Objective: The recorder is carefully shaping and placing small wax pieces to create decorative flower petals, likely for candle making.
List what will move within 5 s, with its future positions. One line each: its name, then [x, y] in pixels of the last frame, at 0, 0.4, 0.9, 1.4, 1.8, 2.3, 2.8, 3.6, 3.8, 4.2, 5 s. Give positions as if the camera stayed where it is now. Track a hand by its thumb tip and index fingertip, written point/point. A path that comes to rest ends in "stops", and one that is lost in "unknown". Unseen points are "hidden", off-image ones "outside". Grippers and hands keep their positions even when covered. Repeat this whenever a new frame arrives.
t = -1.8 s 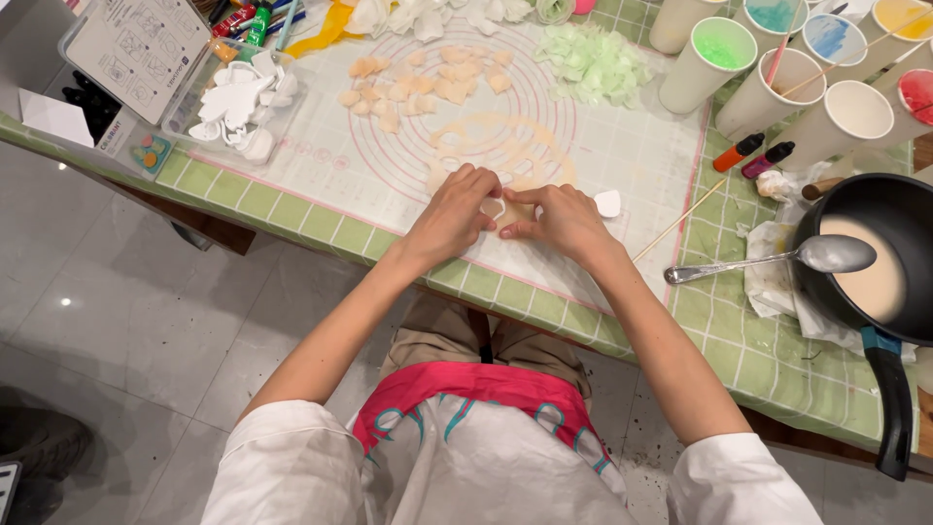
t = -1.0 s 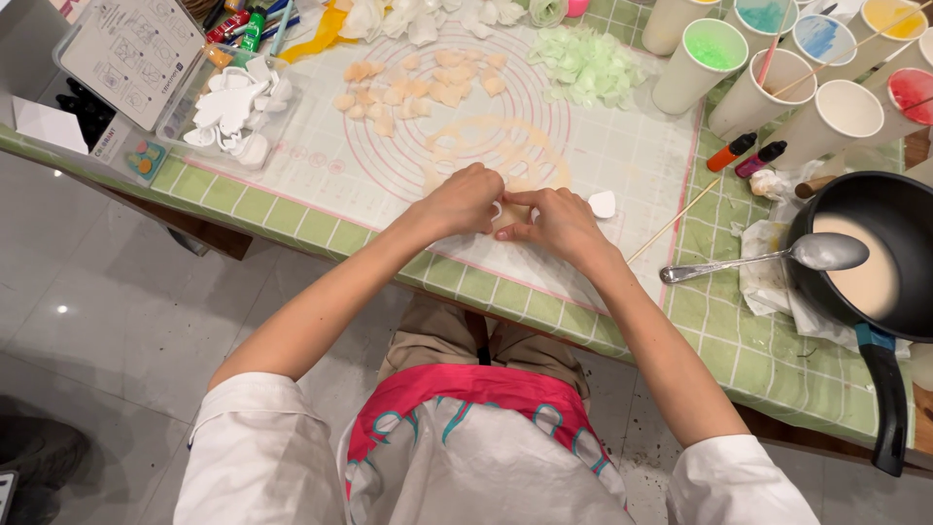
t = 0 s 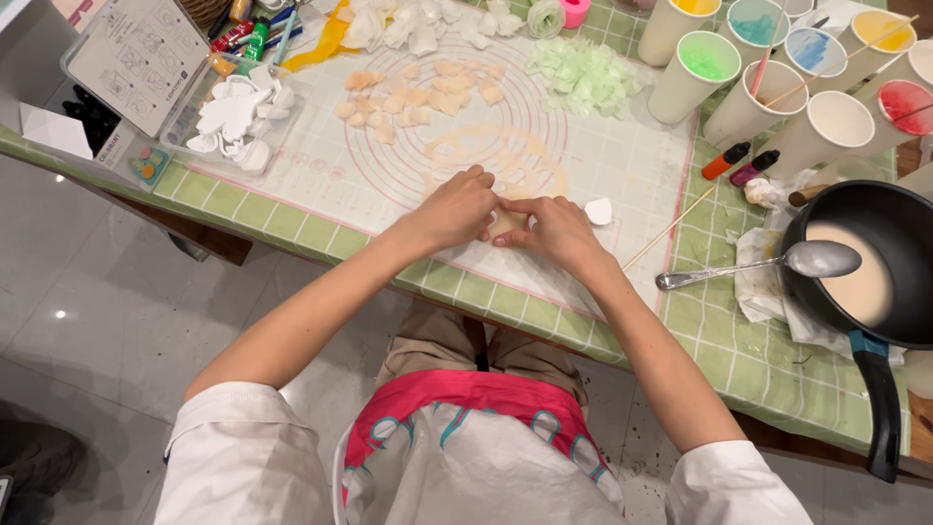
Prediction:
white petal-shaped outline cutter: [490, 219] [487, 217] [483, 215] [480, 212] [476, 210] [474, 213] [477, 211] [486, 159] [533, 167] [604, 183] [599, 189]
white petal mold, concave half: hidden hidden hidden hidden hidden hidden hidden [535, 223] [587, 202] [641, 211] [643, 226]
thin peach wax petal: hidden hidden hidden hidden hidden hidden hidden [485, 160] [531, 167] [604, 183] [598, 189]
left hand: [482, 228]/[484, 214] [481, 234]/[472, 226] [474, 232]/[467, 217] [474, 216]/[463, 214] [478, 217]/[476, 210] [475, 228]/[478, 215] [476, 228]/[476, 216] [494, 164]/[506, 155] [539, 166]/[551, 153] [605, 184]/[603, 167] [600, 187]/[598, 174]
right hand: [497, 248]/[501, 207] [496, 249]/[502, 207] [498, 246]/[500, 202] [496, 244]/[500, 199] [494, 246]/[499, 202] [495, 247]/[500, 203] [495, 248]/[501, 204] [500, 241]/[507, 195] [551, 193]/[559, 149] [609, 195]/[614, 168] [606, 202]/[609, 181]

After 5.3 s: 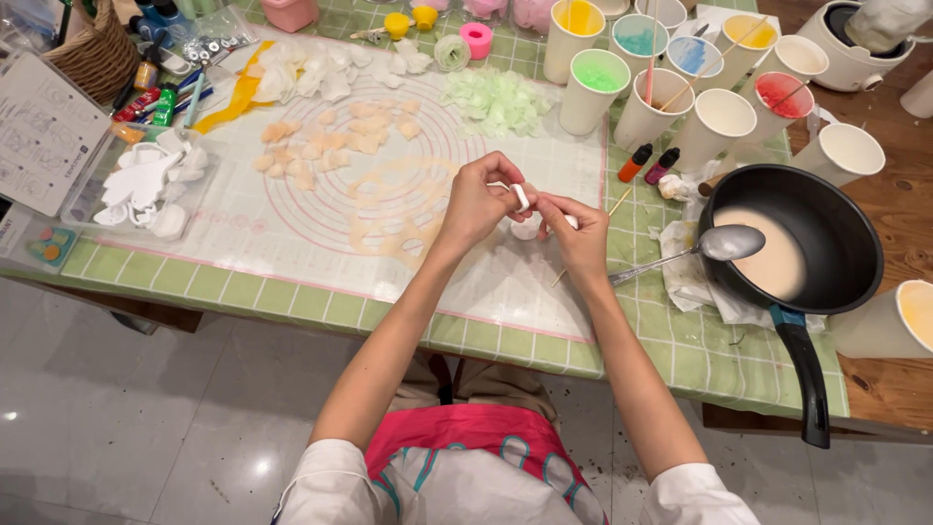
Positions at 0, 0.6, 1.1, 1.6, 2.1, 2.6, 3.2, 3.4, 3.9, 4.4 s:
white petal-shaped outline cutter: [519, 197] [521, 181] [523, 168] stops
white petal mold, convex half: [525, 226] [525, 226] [525, 226] [525, 226] [525, 226] [528, 219] [558, 169] [564, 175] [559, 184] [558, 183]
white petal mold, concave half: [570, 222] [576, 211] [571, 189] [556, 185] [561, 182] [570, 180] [566, 184] [564, 186] stops
thin peach wax petal: [531, 200] [566, 166] [566, 172] [556, 183] [562, 180] [570, 178] [570, 178] hidden hidden hidden
left hand: [531, 188]/[519, 183] [520, 172]/[537, 160] [555, 165]/[552, 164] [552, 180]/[545, 172] [556, 173]/[550, 171] [535, 217]/[513, 205] [554, 171]/[567, 135] [561, 175]/[566, 161] [555, 181]/[562, 166] [553, 174]/[562, 164]
right hand: [540, 203]/[532, 194] [579, 180]/[567, 179] [590, 180]/[567, 161] [574, 177]/[556, 168] [580, 176]/[559, 165] [590, 178]/[576, 164] [580, 179]/[565, 166] [578, 180]/[565, 164] [579, 181]/[558, 168] [580, 174]/[557, 177]

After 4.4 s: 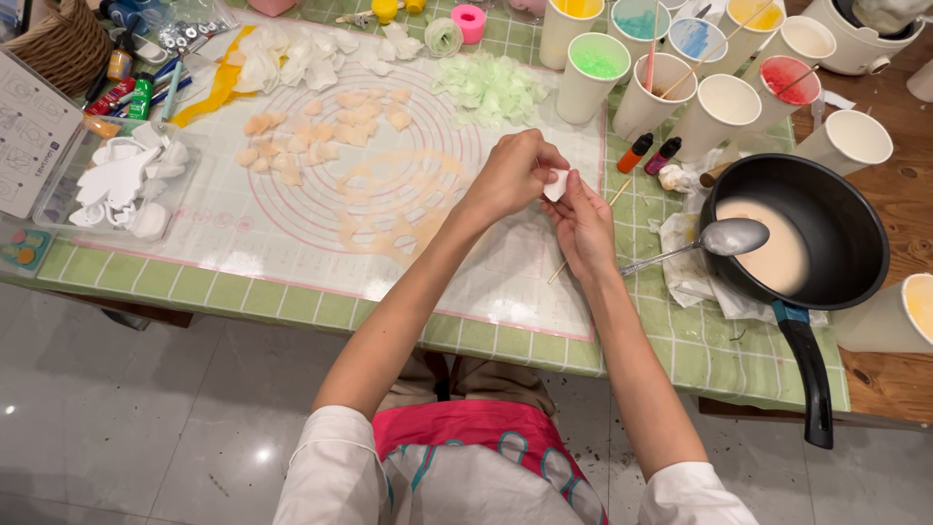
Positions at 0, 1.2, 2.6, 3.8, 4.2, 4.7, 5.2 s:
white petal mold, convex half: [555, 184] [563, 176] [546, 142] [542, 152] [536, 147] [521, 168] [532, 233]
white petal mold, concave half: [557, 190] [563, 182] [547, 148] [543, 157] [542, 147] [560, 147] [557, 152]
left hand: [550, 174]/[560, 163] [568, 182]/[570, 169] [543, 140]/[545, 137] [534, 149]/[533, 148] [530, 128]/[517, 108] [517, 137]/[519, 145] [527, 132]/[528, 132]
right hand: [579, 174]/[554, 177] [574, 181]/[568, 164] [561, 138]/[553, 124] [535, 162]/[542, 133] [555, 147]/[542, 132] [578, 145]/[560, 128] [579, 148]/[557, 141]

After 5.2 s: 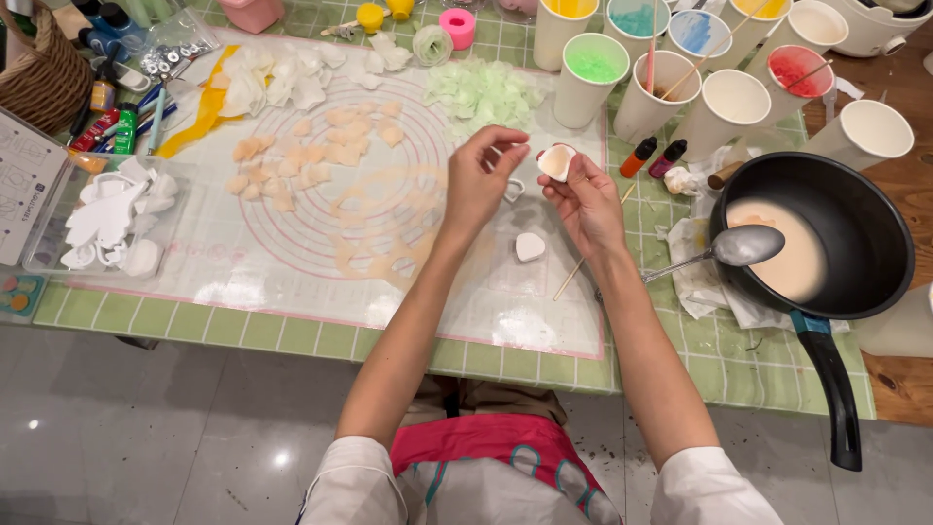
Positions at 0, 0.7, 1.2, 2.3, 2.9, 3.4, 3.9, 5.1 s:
white petal-shaped outline cutter: [513, 190] [513, 190] [513, 190] [513, 190] [513, 190] [513, 190] [513, 190] [430, 253]
white petal mold, concave half: [555, 162] [574, 188] [561, 196] [573, 195] [573, 193] [573, 192] [576, 193] [484, 244]
thin peach wax petal: [555, 160] [521, 158] [526, 162] [541, 157] [542, 157] hidden hidden hidden
left hand: [522, 145]/[523, 145] [521, 151]/[515, 129] [529, 161]/[524, 133] [533, 156]/[529, 160] [531, 163]/[525, 162] [382, 149]/[375, 150] [364, 140]/[364, 138] [437, 268]/[433, 242]
right hand: [578, 157]/[555, 150] [540, 179]/[550, 160] [538, 182]/[537, 171] [547, 173]/[552, 165] [546, 174]/[552, 165] [546, 176]/[548, 165] [550, 173]/[549, 164] [454, 254]/[447, 234]

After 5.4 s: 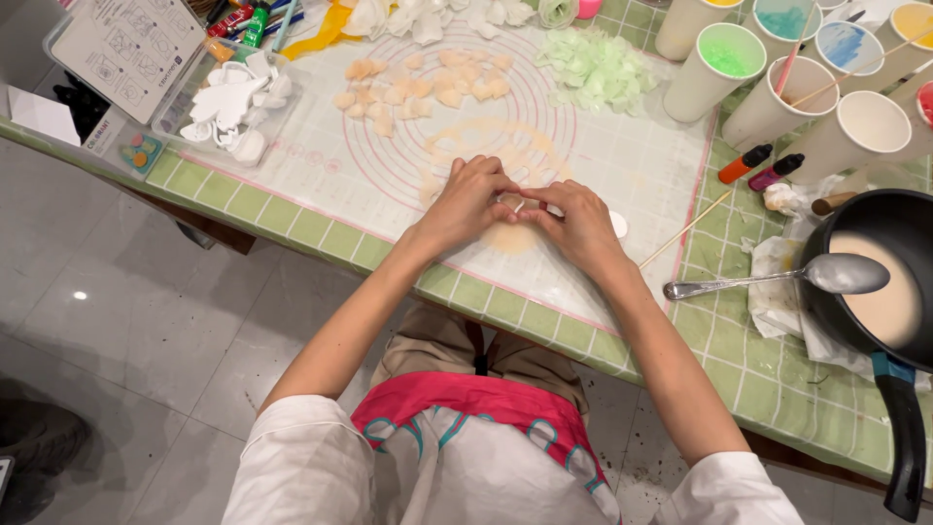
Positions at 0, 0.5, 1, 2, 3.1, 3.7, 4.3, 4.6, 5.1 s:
white petal-shaped outline cutter: [512, 206] [515, 209] [517, 200] [514, 204] [514, 212] [508, 201] [603, 152] [641, 158] [649, 160]
white petal mold, concave half: [554, 210] [556, 212] [558, 212] [562, 212] [555, 211] [555, 210] [645, 178] [674, 184] [685, 196]
thin peach wax petal: hidden hidden hidden hidden hidden hidden [601, 152] [637, 157] [644, 160]
left hand: [513, 222]/[516, 197] [509, 227]/[513, 198] [507, 222]/[508, 198] [511, 218]/[515, 194] [513, 222]/[519, 214] [509, 214]/[514, 201] [602, 146]/[605, 146] [641, 158]/[638, 152] [647, 159]/[642, 155]
right hand: [524, 218]/[525, 195] [522, 223]/[530, 205] [519, 218]/[525, 209] [521, 239]/[532, 188] [515, 239]/[528, 195] [519, 241]/[531, 192] [609, 170]/[622, 130] [640, 177]/[647, 145] [653, 175]/[658, 148]

